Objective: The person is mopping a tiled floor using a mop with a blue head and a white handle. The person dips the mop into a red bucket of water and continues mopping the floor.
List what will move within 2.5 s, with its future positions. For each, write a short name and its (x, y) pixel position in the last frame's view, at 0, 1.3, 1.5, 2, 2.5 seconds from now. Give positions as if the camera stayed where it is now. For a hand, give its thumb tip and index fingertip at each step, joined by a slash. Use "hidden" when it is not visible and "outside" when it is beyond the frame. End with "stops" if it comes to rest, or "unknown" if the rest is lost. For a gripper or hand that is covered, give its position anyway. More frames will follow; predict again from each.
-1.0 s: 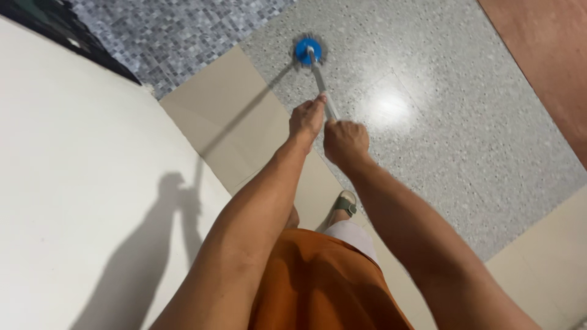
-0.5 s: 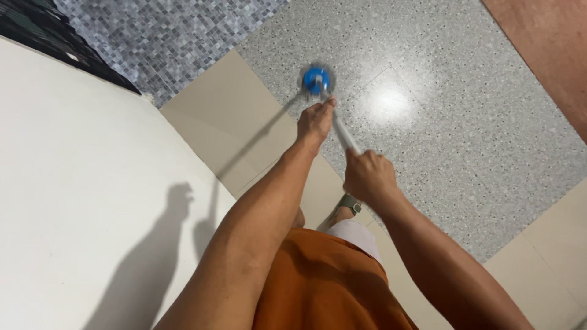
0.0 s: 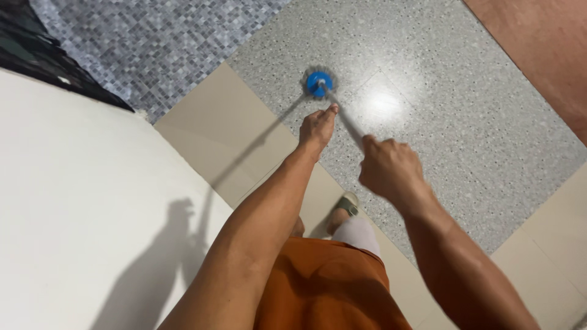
mop with blue head and white handle: (343, 116) (349, 54) (342, 86) (282, 41) outside
left hand: (336, 105)/(333, 124) (357, 52)/(354, 73) (343, 50)/(340, 70) (301, 46)/(301, 52) outside/(274, 6)
right hand: (374, 164)/(370, 149) (375, 122)/(368, 108) (375, 121)/(364, 107) (306, 109)/(303, 98) (293, 55)/(290, 42)

